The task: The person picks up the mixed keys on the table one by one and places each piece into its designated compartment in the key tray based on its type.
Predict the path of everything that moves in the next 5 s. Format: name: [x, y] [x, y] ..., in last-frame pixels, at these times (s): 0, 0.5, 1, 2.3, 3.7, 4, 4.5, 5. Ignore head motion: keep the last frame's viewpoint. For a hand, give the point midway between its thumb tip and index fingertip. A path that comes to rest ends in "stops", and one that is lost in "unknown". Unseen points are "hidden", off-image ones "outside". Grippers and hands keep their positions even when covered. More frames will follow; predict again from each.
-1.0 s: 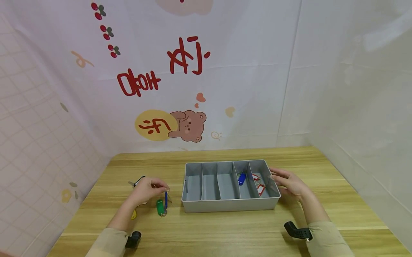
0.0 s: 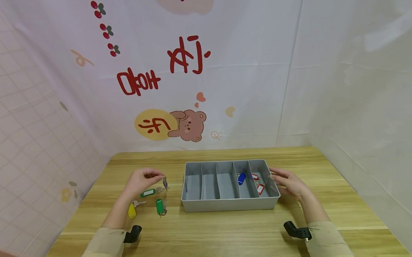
key with blue tag: [165, 183] [166, 180] [168, 178] [183, 174] [208, 174] [213, 173] [227, 172] [239, 173]
left hand: [163, 178] [163, 173] [165, 171] [181, 165] [208, 165] [214, 164] [229, 164] [242, 166]

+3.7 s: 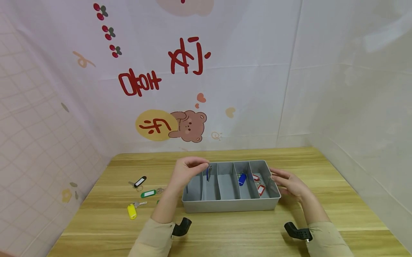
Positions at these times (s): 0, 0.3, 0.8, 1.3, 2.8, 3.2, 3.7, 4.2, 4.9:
key with blue tag: [209, 173] [214, 172] [228, 171] [239, 172] [246, 179] [247, 180] [244, 188] [243, 192] [243, 192]
left hand: [208, 164] [214, 164] [230, 164] [242, 165] [251, 171] [251, 173] [248, 171] stops

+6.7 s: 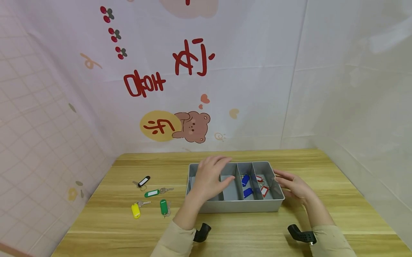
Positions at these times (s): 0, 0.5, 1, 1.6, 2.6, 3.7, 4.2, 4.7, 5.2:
left hand: [234, 169] [224, 169] [212, 169] [199, 169] [177, 173] [163, 182] [161, 186] [161, 188] [161, 190]

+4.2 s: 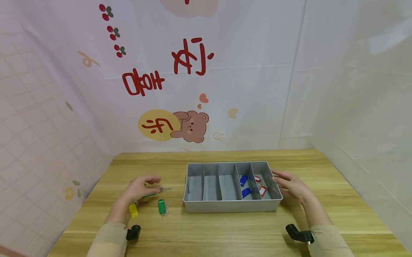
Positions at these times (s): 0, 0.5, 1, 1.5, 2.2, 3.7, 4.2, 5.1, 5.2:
key with green tag: [153, 193] [153, 193] [153, 193] [155, 193] [155, 194] [163, 185] [168, 180] [176, 172] [178, 171]
left hand: [159, 186] [159, 188] [159, 189] [158, 192] [158, 192] [161, 179] [167, 174] [175, 165] [176, 164]

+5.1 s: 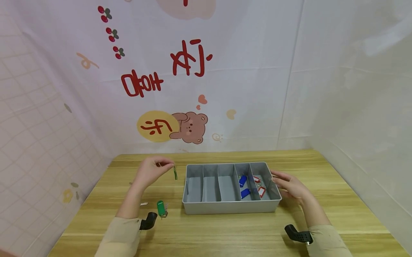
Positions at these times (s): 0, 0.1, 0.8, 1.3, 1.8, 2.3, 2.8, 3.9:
key with green tag: [175, 173] [176, 172] [186, 167] [196, 162] [208, 161] [216, 163] [224, 164] [226, 169]
left hand: [174, 166] [175, 165] [185, 159] [196, 156] [208, 154] [217, 155] [225, 155] [229, 161]

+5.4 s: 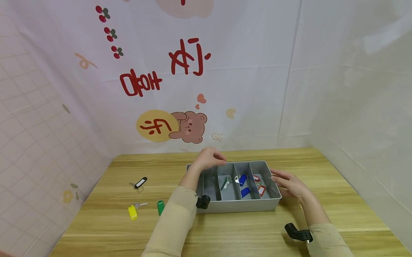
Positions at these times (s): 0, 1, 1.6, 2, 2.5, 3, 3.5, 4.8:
left hand: [226, 163] [229, 165] [227, 170] [226, 173] [221, 175] [214, 177] [206, 180] [180, 191]

